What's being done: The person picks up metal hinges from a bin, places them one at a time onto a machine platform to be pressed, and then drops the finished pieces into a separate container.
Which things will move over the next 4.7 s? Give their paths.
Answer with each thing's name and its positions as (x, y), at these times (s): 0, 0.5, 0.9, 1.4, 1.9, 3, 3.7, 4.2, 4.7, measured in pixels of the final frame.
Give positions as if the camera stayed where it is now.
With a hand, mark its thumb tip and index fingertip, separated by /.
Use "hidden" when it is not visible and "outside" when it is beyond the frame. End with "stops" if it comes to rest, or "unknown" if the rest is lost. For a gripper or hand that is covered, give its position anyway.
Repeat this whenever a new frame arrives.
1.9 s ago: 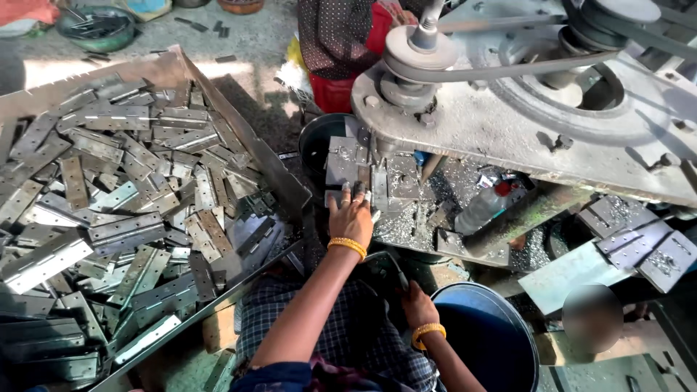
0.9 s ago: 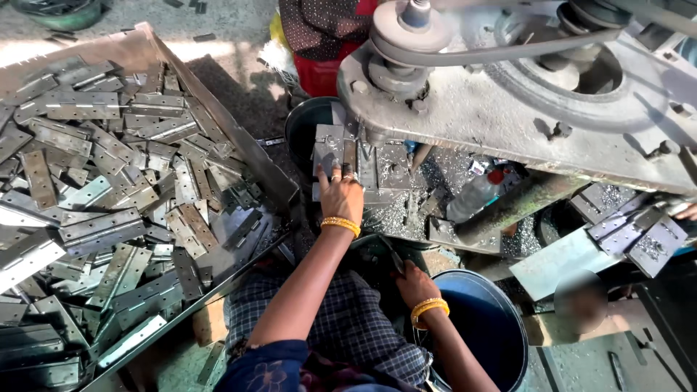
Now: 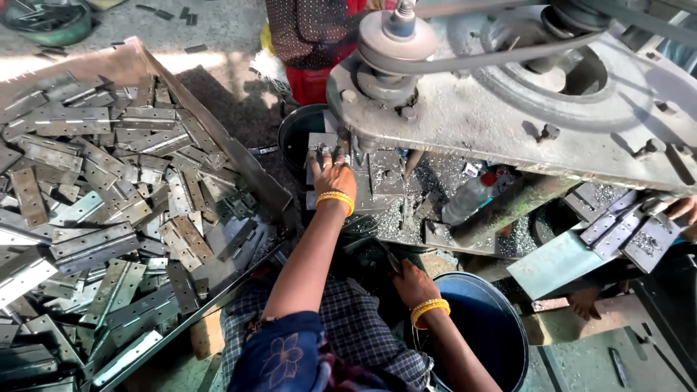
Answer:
bent metal press lever: (391, 257) (391, 264) (386, 259) (386, 264) (388, 268) (384, 266) (385, 262) (384, 276) (386, 269)
steel hinge with brownish leaf: (351, 155) (350, 169) (352, 182) (355, 204) (354, 198) (345, 188) (348, 183) (346, 180) (347, 175)
left hand: (345, 171)/(344, 162) (358, 189)/(347, 178) (362, 197)/(371, 185) (356, 240)/(351, 219) (354, 215)/(350, 204) (344, 207)/(337, 196) (350, 204)/(341, 195) stops
right hand: (391, 275)/(400, 271) (392, 274)/(407, 258) (396, 266)/(406, 255) (382, 279)/(401, 257) (383, 290)/(395, 265) (386, 284)/(398, 273) (385, 277)/(398, 272) (382, 285)/(393, 282) (385, 282)/(397, 281)

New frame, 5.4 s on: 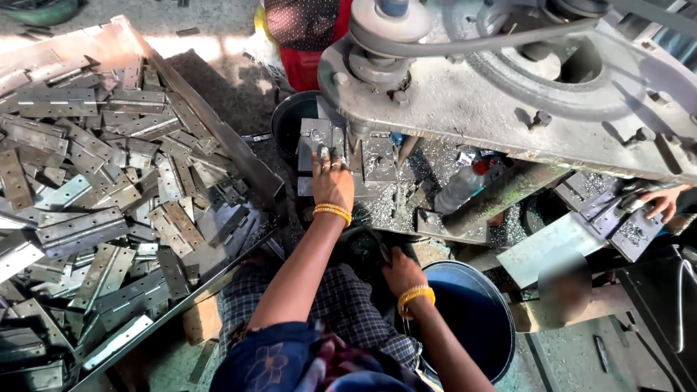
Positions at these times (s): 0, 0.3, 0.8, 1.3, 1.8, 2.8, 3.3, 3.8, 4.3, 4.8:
bent metal press lever: (381, 247) (382, 252) (383, 260) (383, 236) (393, 233) (384, 238) (388, 250) (386, 249) (385, 255) (386, 256)
tarnished brown steel hinge: (175, 228) (175, 228) (175, 228) (184, 244) (199, 258) (352, 189) (349, 173) (353, 163) (347, 162) (346, 154)
left hand: (347, 170)/(342, 168) (343, 172)/(339, 173) (332, 169)/(330, 156) (204, 248)/(185, 243) (226, 241)/(227, 242) (357, 216)/(349, 194) (351, 205)/(346, 182) (347, 190)/(348, 182) (347, 182)/(346, 179) (339, 166)/(340, 165)
right hand: (377, 261)/(393, 261) (382, 272)/(394, 266) (385, 282)/(397, 278) (396, 243)/(403, 238) (396, 242)/(411, 237) (386, 254)/(397, 238) (389, 266)/(399, 264) (387, 268)/(399, 267) (388, 270)/(398, 265) (387, 276)/(399, 272)

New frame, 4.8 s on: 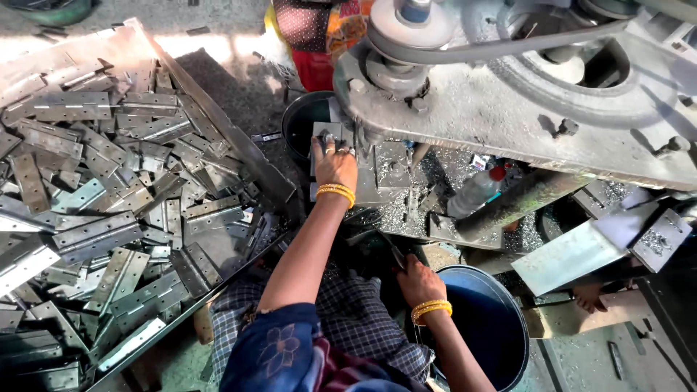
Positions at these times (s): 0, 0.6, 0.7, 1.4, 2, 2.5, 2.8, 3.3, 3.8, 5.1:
bent metal press lever: (394, 250) (388, 243) (389, 237) (391, 234) (391, 257) (388, 252) (390, 257) (402, 251) (393, 228) (396, 255)
tarnished brown steel hinge: (355, 147) (354, 188) (360, 190) (360, 166) (354, 158) (352, 144) (344, 139) hidden hidden hidden
grey steel hinge: hidden hidden hidden hidden hidden hidden hidden hidden (201, 222) (360, 156)
left hand: (348, 160)/(348, 159) (346, 210)/(347, 195) (356, 209)/(362, 203) (362, 191)/(358, 189) (356, 181)/(349, 175) (355, 165)/(351, 160) (348, 166)/(342, 164) (269, 207)/(259, 190) (224, 241)/(210, 226) (360, 180)/(358, 175)
right hand: (395, 271)/(407, 267) (392, 267)/(401, 244) (398, 263)/(404, 243) (393, 257)/(405, 249) (392, 274)/(404, 267) (390, 274)/(403, 267) (390, 274)/(404, 268) (402, 265)/(418, 247) (397, 247)/(408, 240) (394, 275)/(405, 269)

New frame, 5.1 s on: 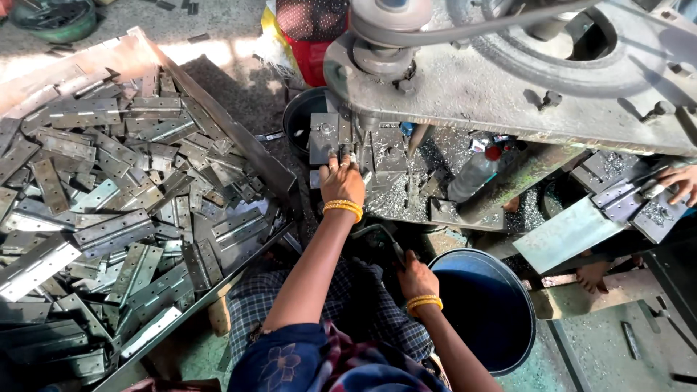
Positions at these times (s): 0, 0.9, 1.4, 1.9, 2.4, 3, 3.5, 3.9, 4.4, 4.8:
bent metal press lever: (395, 247) (393, 239) (394, 235) (393, 240) (395, 234) (397, 244) (394, 229) (396, 248) (398, 256) (397, 241)
left hand: (356, 176)/(354, 171) (354, 190)/(347, 176) (354, 188)/(348, 179) (354, 189)/(348, 185) (356, 174)/(351, 172) (354, 173)/(351, 169) (356, 176)/(352, 179) (356, 178)/(349, 175) (359, 184)/(357, 185) (356, 170)/(355, 167)
right hand: (394, 267)/(405, 260) (393, 254)/(405, 250) (395, 250)/(407, 246) (393, 257)/(405, 254) (396, 255)/(410, 251) (397, 260)/(409, 256) (389, 244)/(404, 237) (393, 258)/(405, 251) (396, 268)/(405, 264) (398, 265)/(409, 258)

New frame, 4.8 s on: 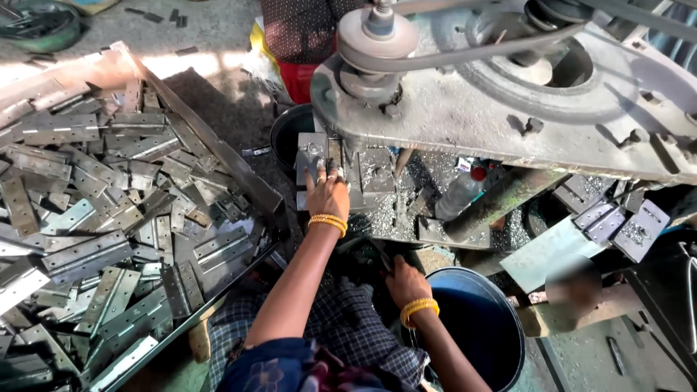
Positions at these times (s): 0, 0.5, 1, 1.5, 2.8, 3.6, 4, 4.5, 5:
bent metal press lever: (383, 257) (383, 267) (383, 251) (379, 260) (372, 241) (381, 242) (384, 244) stops
grey steel hinge: (343, 161) (343, 159) (344, 155) (338, 159) (339, 181) (347, 184) (351, 185) stops
left hand: (342, 186)/(340, 183) (337, 184)/(340, 181) (336, 172)/(337, 167) (334, 181)/(332, 168) (349, 205)/(335, 188) (346, 209)/(343, 201) (350, 210)/(346, 204) stops
right hand: (384, 282)/(395, 275) (382, 280)/(395, 274) (381, 266)/(396, 262) (381, 277)/(394, 262) (369, 265)/(385, 239) (383, 274)/(395, 243) (383, 279)/(398, 244) (389, 277)/(402, 247) (387, 275)/(400, 246)

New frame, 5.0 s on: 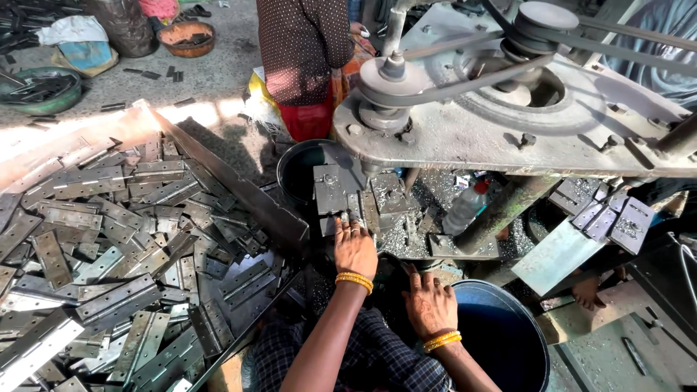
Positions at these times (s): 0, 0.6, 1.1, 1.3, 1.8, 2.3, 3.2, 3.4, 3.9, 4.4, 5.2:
bent metal press lever: (402, 265) (399, 267) (392, 262) (392, 264) (389, 263) (393, 280) (394, 286) (393, 290) (394, 280) (394, 291) (376, 267)
grey steel hinge: (362, 212) (357, 213) (355, 212) (353, 207) (351, 209) (350, 205) (347, 190) (348, 188) (345, 174) (341, 178) hidden
left hand: (366, 239)/(358, 226) (360, 238)/(354, 226) (357, 237)/(351, 227) (355, 231)/(351, 223) (351, 232)/(345, 223) (351, 225)/(345, 223) (348, 215)/(344, 206) (348, 213)/(345, 210) (344, 201)/(340, 193) (341, 200)/(335, 187) (216, 303)/(212, 300)
right hand: (405, 293)/(413, 264) (401, 290)/(409, 263) (396, 289)/(405, 257) (395, 288)/(405, 262) (402, 278)/(403, 266) (401, 298)/(407, 290) (400, 307)/(407, 298) (397, 307)/(405, 298) (401, 299)/(409, 291) (397, 310)/(407, 296) (400, 276)/(396, 273)

